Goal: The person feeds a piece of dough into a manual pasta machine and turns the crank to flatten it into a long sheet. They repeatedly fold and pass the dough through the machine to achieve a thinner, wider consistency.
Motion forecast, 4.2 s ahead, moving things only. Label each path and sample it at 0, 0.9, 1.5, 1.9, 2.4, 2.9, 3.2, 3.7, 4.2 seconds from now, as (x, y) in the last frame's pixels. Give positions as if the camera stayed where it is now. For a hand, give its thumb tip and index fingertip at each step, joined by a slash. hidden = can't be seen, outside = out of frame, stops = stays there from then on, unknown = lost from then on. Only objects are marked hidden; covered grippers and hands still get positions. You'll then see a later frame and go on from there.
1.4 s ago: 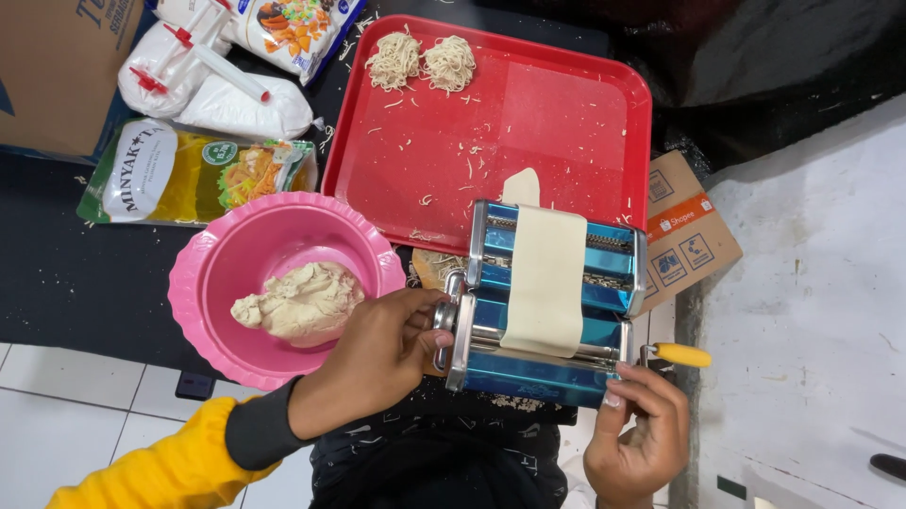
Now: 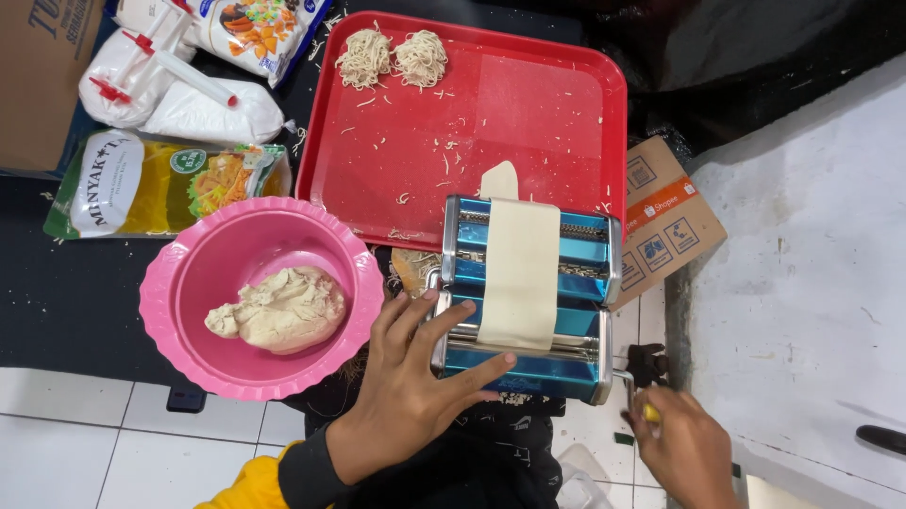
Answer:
flat strip of pale dough: (520, 269) (538, 235) (530, 241) (531, 235) (525, 230) (522, 209) (520, 216) (522, 226) (533, 238)
metal crank with yellow handle: (641, 403) (642, 313) (712, 337) (628, 363) (711, 338) (647, 426) (725, 359) (636, 403) (655, 304)
left hand: (503, 387)/(509, 352) (580, 159)/(618, 87) (566, 158)/(578, 89) (565, 142)/(576, 76) (563, 114)/(583, 99) (547, 70)/(549, 42) (559, 88)/(555, 80) (593, 110)/(567, 108) (611, 143)/(589, 140)
right hand: (643, 424)/(637, 416) (641, 297)/(650, 313) (720, 295)/(756, 343) (615, 343)/(632, 375) (721, 311)/(726, 307) (667, 454)/(669, 441) (765, 366)/(741, 337) (658, 430)/(642, 405) (679, 304)/(665, 294)

